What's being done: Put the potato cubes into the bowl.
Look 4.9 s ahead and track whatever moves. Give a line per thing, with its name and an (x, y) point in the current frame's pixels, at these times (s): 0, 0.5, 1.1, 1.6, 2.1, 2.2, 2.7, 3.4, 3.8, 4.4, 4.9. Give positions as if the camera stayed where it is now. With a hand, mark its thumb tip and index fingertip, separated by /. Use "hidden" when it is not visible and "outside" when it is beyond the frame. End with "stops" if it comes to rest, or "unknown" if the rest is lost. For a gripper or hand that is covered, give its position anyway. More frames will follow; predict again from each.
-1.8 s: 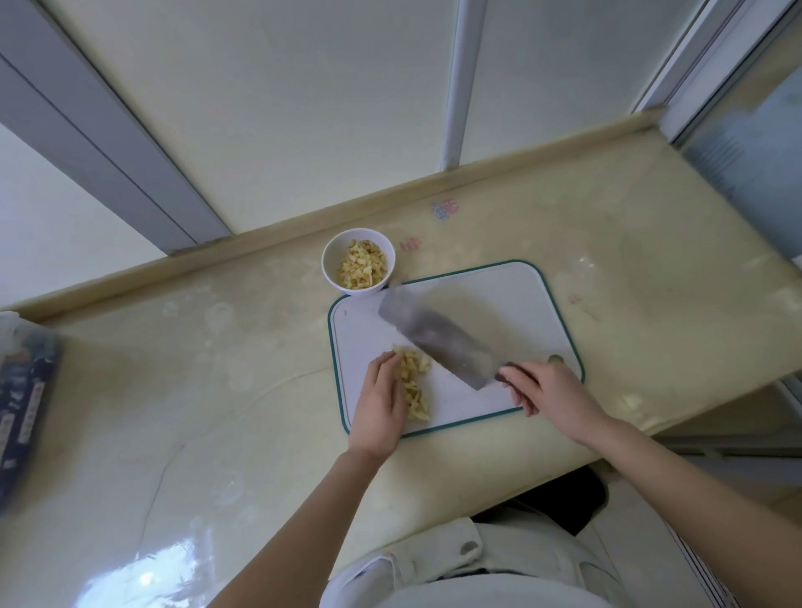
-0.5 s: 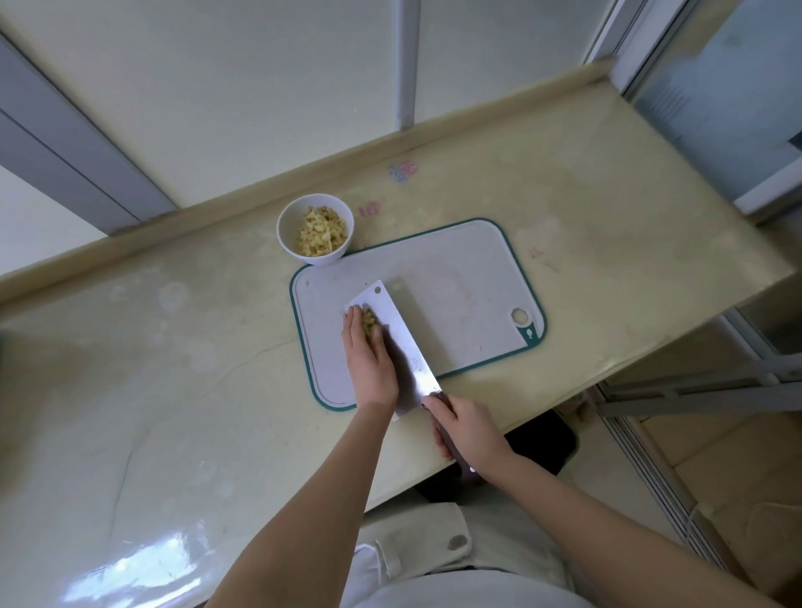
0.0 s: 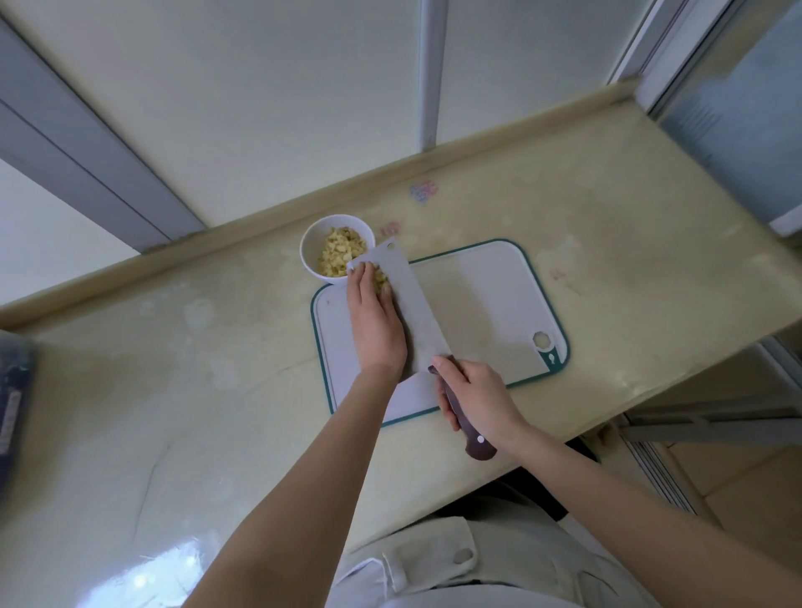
steel cleaver with brown handle: (420, 328) (400, 289) (395, 276) (404, 275) (406, 279) (408, 277) (417, 256) (456, 293) (459, 292) (433, 315) (417, 337)
bunch of yellow potato cubes: (380, 280) (365, 246) (352, 245) (345, 247) (338, 249) stops
left hand: (379, 285)/(366, 264) (368, 249)/(361, 233) (357, 237)/(364, 234) (356, 233)/(363, 221) (362, 246)/(355, 224) (367, 245)/(363, 221) (356, 243)/(353, 223) (349, 315)/(345, 292) (367, 311)/(365, 284) (379, 349)/(397, 329) (333, 370)/(340, 343)
right hand: (435, 356)/(441, 394) (411, 312)/(418, 346) (411, 289)/(418, 322) (425, 291)/(432, 325) (429, 295)/(438, 331) (429, 294)/(436, 330) (445, 275)/(447, 311) (485, 330)/(492, 356) (492, 328)/(501, 338) (477, 359)/(472, 335) (468, 378)/(458, 352)

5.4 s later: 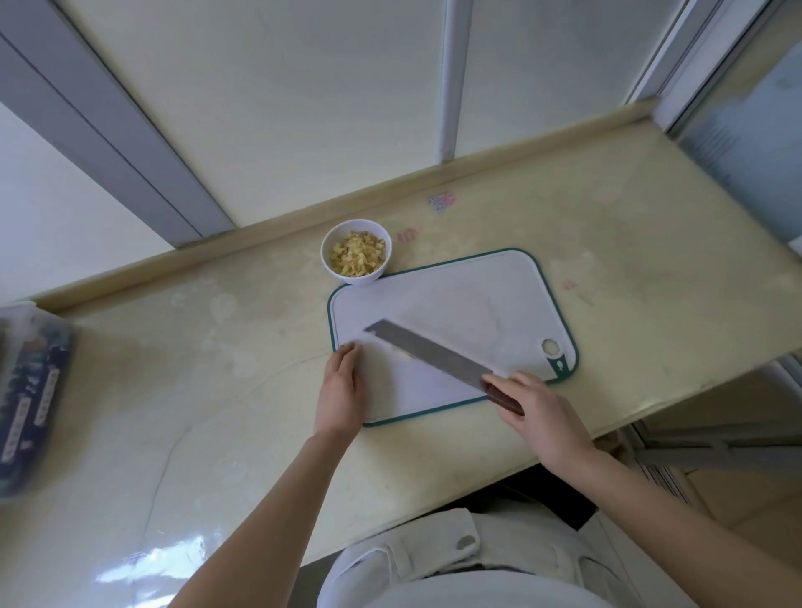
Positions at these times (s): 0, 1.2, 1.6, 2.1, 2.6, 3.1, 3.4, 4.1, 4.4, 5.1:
steel cleaver with brown handle: (439, 359) (509, 328) (454, 328) (430, 325) (375, 325) (395, 372) (465, 339) (463, 361) (469, 365) (397, 372)
left hand: (352, 370)/(357, 343) (396, 369)/(400, 340) (360, 375)/(350, 347) (359, 374)/(350, 347) (344, 404)/(342, 378) (342, 406)/(338, 379) (354, 373)/(353, 346) (357, 364)/(356, 336) (367, 368)/(367, 339) (370, 368)/(371, 341)
right hand: (496, 406)/(482, 373) (514, 394)/(524, 361) (468, 393)/(473, 360) (455, 388)/(454, 357) (430, 362)/(418, 338) (461, 395)/(443, 374) (485, 384)/(492, 407) (476, 402)/(482, 420) (477, 405)/(486, 422) (405, 412)/(414, 425)

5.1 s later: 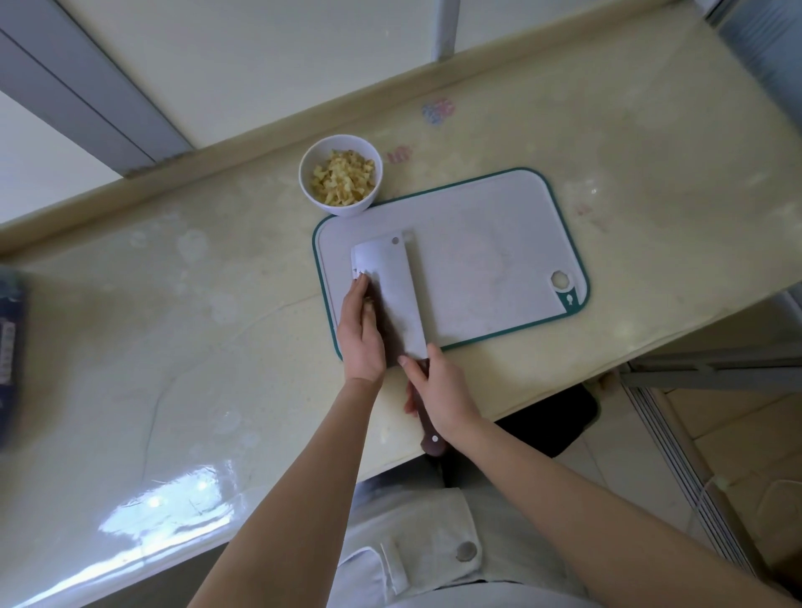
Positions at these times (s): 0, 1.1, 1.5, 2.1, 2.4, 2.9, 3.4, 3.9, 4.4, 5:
steel cleaver with brown handle: (395, 313) (395, 191) (377, 150) (381, 123) (390, 123) (395, 124) (404, 140) (418, 172) (415, 190) (370, 195)
left hand: (365, 310)/(364, 280) (364, 179)/(374, 158) (347, 153)/(361, 147) (326, 141)/(342, 125) (359, 166)/(360, 153) (373, 169)/(375, 147) (321, 185)/(335, 150) (326, 262)/(334, 241) (371, 268)/(371, 243) (386, 189)/(394, 169)
right hand: (404, 355)/(415, 368) (394, 238)/(401, 255) (373, 195)/(378, 212) (386, 160)/(397, 177) (394, 161)/(403, 178) (400, 164)/(410, 182) (412, 180)/(418, 200) (437, 216)/(453, 240) (438, 236)/(458, 256) (417, 249)/(427, 218)

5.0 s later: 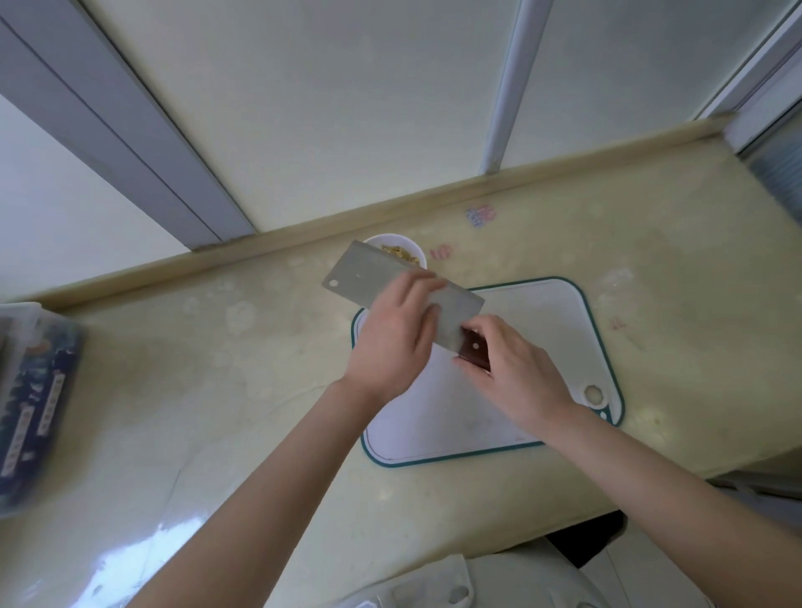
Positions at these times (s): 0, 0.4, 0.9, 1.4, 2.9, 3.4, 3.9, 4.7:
steel cleaver with brown handle: (416, 301) (429, 303) (440, 299) (460, 310) (486, 291) (498, 321) (496, 316) (501, 347)
left hand: (435, 307)/(442, 285) (415, 303)/(412, 270) (449, 312)/(454, 278) (429, 286)/(430, 251) (394, 266)/(394, 239) (399, 317)/(403, 307) (400, 310)/(396, 293) (390, 347)/(395, 323)
right hand: (456, 357)/(468, 327) (469, 351)/(482, 328) (485, 352)/(495, 332) (496, 358)/(505, 340) (515, 325)/(523, 348) (536, 384)/(533, 347) (517, 375)/(519, 360) (518, 374)/(524, 397)

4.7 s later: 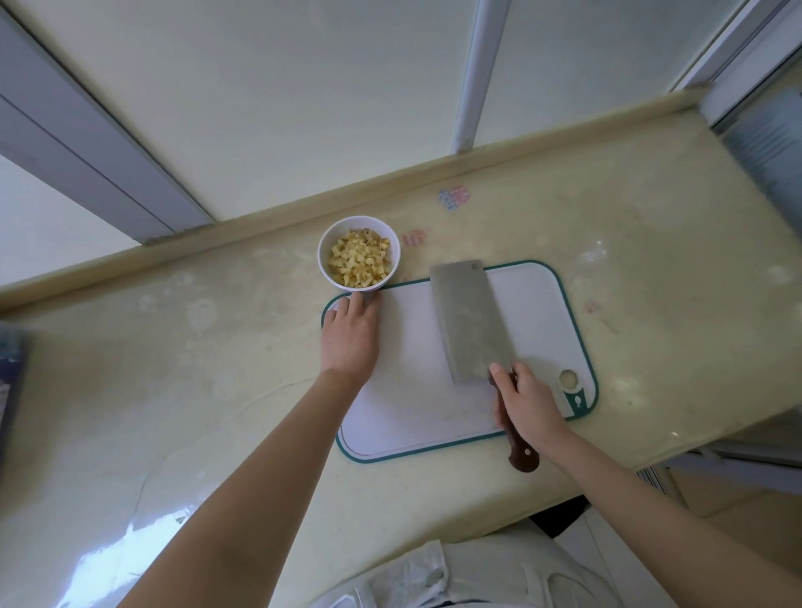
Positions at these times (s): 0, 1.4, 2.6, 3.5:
left hand: (363, 340)/(367, 315) (348, 259)/(358, 235) (356, 306)/(355, 309) (354, 261)/(358, 237)
right hand: (493, 363)/(499, 386) (460, 334)/(454, 308) (463, 340)/(455, 308) (466, 340)/(456, 308)

